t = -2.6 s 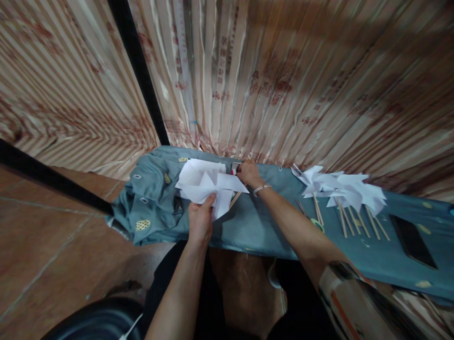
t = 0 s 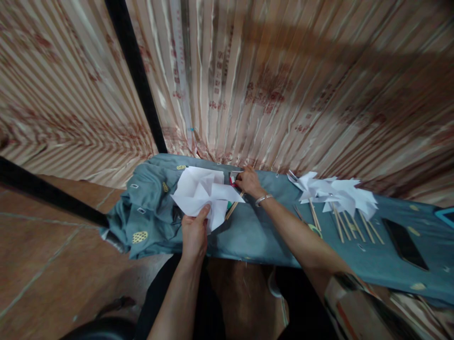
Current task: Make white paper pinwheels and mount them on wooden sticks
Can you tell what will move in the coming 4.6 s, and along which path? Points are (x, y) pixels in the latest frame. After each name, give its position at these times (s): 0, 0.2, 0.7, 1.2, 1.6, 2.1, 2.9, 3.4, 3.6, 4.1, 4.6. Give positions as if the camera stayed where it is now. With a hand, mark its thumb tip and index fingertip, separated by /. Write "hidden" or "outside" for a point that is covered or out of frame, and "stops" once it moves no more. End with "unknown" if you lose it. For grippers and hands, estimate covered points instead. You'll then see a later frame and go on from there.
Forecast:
right hand: (237, 181)/(237, 182) (238, 180)/(237, 181) (237, 179)/(237, 180) (238, 180)/(237, 181) (237, 181)/(236, 181) (237, 181)/(236, 181) (236, 182)/(235, 181) (236, 182)/(235, 182) (237, 183)/(235, 183) (236, 180)/(233, 183) (241, 173)/(242, 177)

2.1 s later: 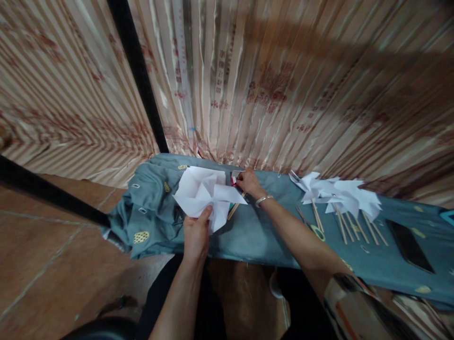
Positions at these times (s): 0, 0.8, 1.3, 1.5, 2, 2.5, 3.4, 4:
white paper pinwheel: (211, 200) (213, 200) (214, 202) (215, 202) (213, 203) (211, 204) (255, 210) (260, 209)
metal thumbtack: hidden hidden hidden hidden hidden (244, 175) (282, 220) (287, 221)
left hand: (216, 203)/(208, 199) (216, 204)/(210, 199) (217, 205)/(211, 200) (218, 206)/(212, 200) (214, 208)/(209, 203) (214, 207)/(207, 204) (260, 212)/(250, 206) (264, 211)/(256, 206)
right hand: (239, 181)/(238, 181) (238, 183)/(237, 181) (238, 182)/(237, 182) (239, 184)/(237, 183) (238, 180)/(235, 183) (243, 173)/(244, 177) (286, 228)/(282, 221) (289, 229)/(283, 221)

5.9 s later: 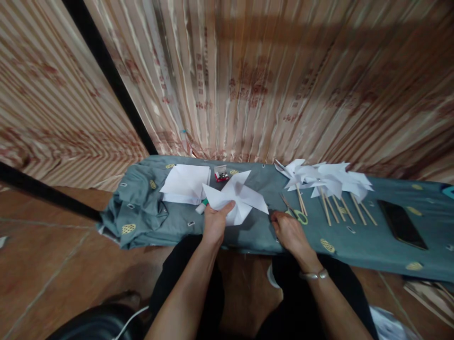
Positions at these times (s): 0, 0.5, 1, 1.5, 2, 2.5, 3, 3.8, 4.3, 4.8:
white paper pinwheel: (236, 199) (252, 203) (263, 204) (266, 205) (267, 207) (268, 207) (268, 207) (268, 209) (265, 210) (262, 207)
left hand: (236, 202)/(230, 196) (254, 205)/(249, 202) (267, 209)/(263, 206) (268, 212)/(266, 207) (270, 213)/(268, 208) (269, 214)/(267, 210) (268, 214)/(267, 211) (269, 217)/(268, 211) (270, 216)/(266, 210) (268, 215)/(261, 208)
right hand: (277, 221)/(271, 222) (280, 215)/(278, 216) (274, 216)/(269, 215) (276, 216)/(271, 216) (275, 217)/(272, 217) (275, 217)/(273, 217) (274, 218)/(273, 219) (274, 218)/(274, 218) (273, 215)/(274, 215) (268, 215)/(284, 191)

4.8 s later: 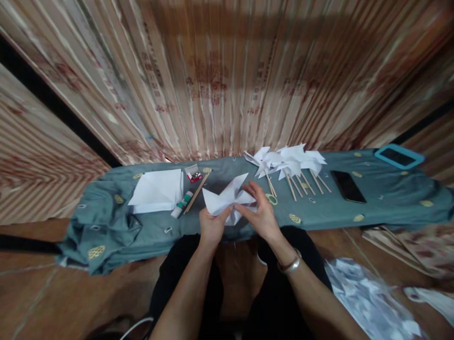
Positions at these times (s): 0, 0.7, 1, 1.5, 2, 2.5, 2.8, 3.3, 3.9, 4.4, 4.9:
white paper pinwheel: (230, 199) (227, 201) (227, 199) (215, 196) (212, 199) (222, 206) (229, 208) (229, 212) (224, 214) (219, 214) (217, 212)
metal thumbtack: hidden hidden hidden hidden hidden hidden hidden hidden (195, 168) (210, 168) (195, 169)
left hand: (234, 206)/(229, 201) (231, 207)/(225, 203) (233, 203)/(225, 199) (219, 197)/(209, 193) (216, 200)/(208, 200) (223, 207)/(221, 207) (230, 208)/(229, 206) (229, 210)/(227, 208) (223, 212)/(222, 207) (219, 213)/(217, 210) (217, 211)/(215, 208)
right hand: (235, 206)/(248, 181) (234, 205)/(245, 181) (230, 200)/(239, 181) (251, 203)/(250, 196) (238, 234)/(232, 233) (226, 178)/(222, 175) (198, 175)/(197, 178) (198, 175)/(197, 175) (194, 168)/(196, 171) (208, 165)/(211, 168) (193, 169)/(195, 168)

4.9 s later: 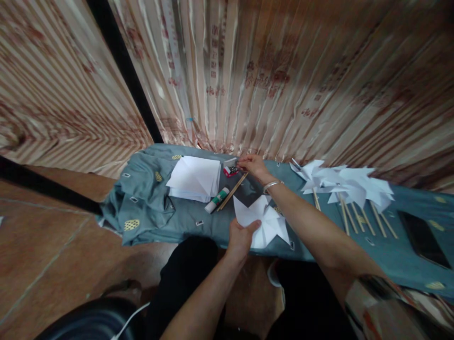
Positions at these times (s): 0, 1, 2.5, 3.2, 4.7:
white paper pinwheel: (261, 221) (263, 202) (274, 211) (275, 213) (274, 215)
metal thumbtack: (238, 164) hidden (280, 221) stops
left hand: (264, 222)/(258, 215) (266, 206)/(255, 199) (277, 218)/(269, 212) (280, 221)/(273, 217) (278, 223)/(273, 219)
right hand: (235, 164)/(238, 163) (280, 223)/(276, 220) (283, 225)/(281, 225) stops

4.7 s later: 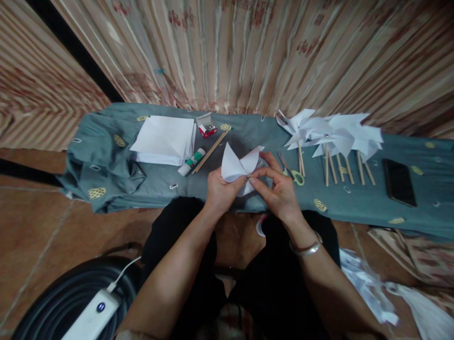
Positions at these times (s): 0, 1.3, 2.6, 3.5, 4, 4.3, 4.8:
left hand: (247, 177)/(244, 174) (251, 177)/(244, 168) (250, 176)/(240, 164) (252, 176)/(239, 162) (248, 176)/(237, 163) (248, 178)/(238, 163) (248, 182)/(241, 167)
right hand: (249, 179)/(250, 179) (250, 178)/(266, 150) (249, 177)/(258, 156) (250, 178)/(256, 159) (249, 178)/(255, 160) (248, 179)/(254, 159) (247, 180)/(252, 162)

